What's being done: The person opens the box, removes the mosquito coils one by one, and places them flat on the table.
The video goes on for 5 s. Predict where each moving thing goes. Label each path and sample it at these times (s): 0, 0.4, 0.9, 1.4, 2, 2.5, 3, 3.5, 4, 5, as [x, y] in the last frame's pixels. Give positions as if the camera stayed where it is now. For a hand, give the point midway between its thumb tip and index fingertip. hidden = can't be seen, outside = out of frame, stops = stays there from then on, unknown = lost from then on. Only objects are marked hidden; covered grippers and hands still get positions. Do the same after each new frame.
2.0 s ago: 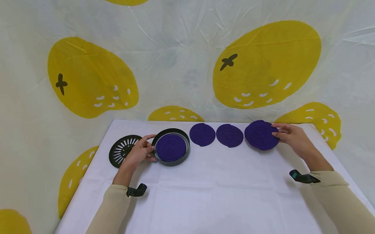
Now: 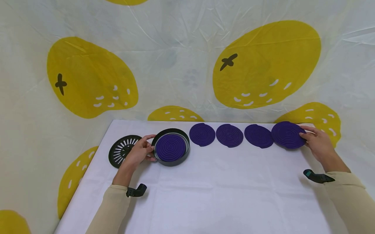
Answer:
right hand: [304, 129] [307, 131] [310, 134] [311, 134] [310, 129] [302, 123] [290, 122] [276, 122] [261, 125] [228, 129]

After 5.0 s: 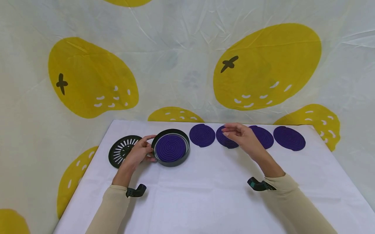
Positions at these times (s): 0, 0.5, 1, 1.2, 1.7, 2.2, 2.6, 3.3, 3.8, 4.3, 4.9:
right hand: [228, 131] [216, 133] [207, 135] [203, 136] [195, 138] [186, 139] [182, 139] [177, 141] [177, 140] [179, 137] [178, 141]

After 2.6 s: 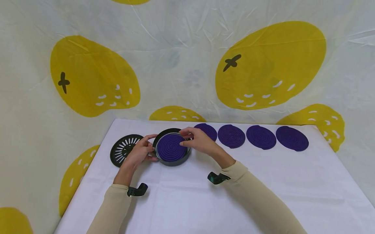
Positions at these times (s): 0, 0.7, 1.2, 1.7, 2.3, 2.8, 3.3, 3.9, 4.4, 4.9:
purple spiral mosquito coil: [172, 148] [172, 147] [171, 148] [171, 148] [171, 147] [174, 144] [178, 141] [188, 142] [196, 143] [202, 148]
right hand: [183, 139] [178, 140] [179, 139] [181, 137] [179, 141] [185, 139] [191, 135] [200, 135] [209, 137] [215, 142]

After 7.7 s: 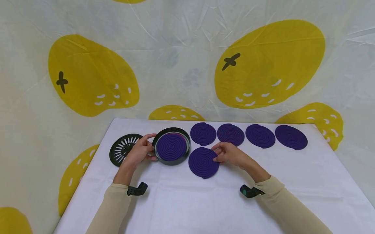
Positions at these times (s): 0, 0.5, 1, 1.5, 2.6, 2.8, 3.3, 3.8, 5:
right hand: [217, 157] [220, 154] [219, 148] [207, 146] [186, 142] [184, 141] [180, 141] stops

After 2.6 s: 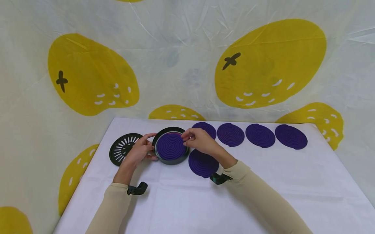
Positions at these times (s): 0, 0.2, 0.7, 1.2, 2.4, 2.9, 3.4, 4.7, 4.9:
purple spiral mosquito coil: [172, 146] [172, 146] [171, 146] [170, 148] [169, 147] [170, 146] [173, 143] [185, 138] [189, 138]
right hand: [186, 141] [185, 141] [180, 141] [179, 140] [179, 138] [178, 140] [183, 137] [197, 133] [200, 133]

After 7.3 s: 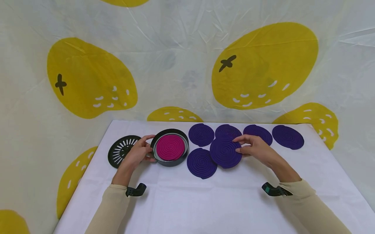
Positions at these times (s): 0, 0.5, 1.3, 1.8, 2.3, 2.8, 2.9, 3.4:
purple spiral mosquito coil: [226, 151] [230, 155] [236, 160] [236, 162] stops
right hand: [239, 147] [243, 150] [249, 154] [248, 156] [248, 157] [250, 157] [250, 155] [244, 145]

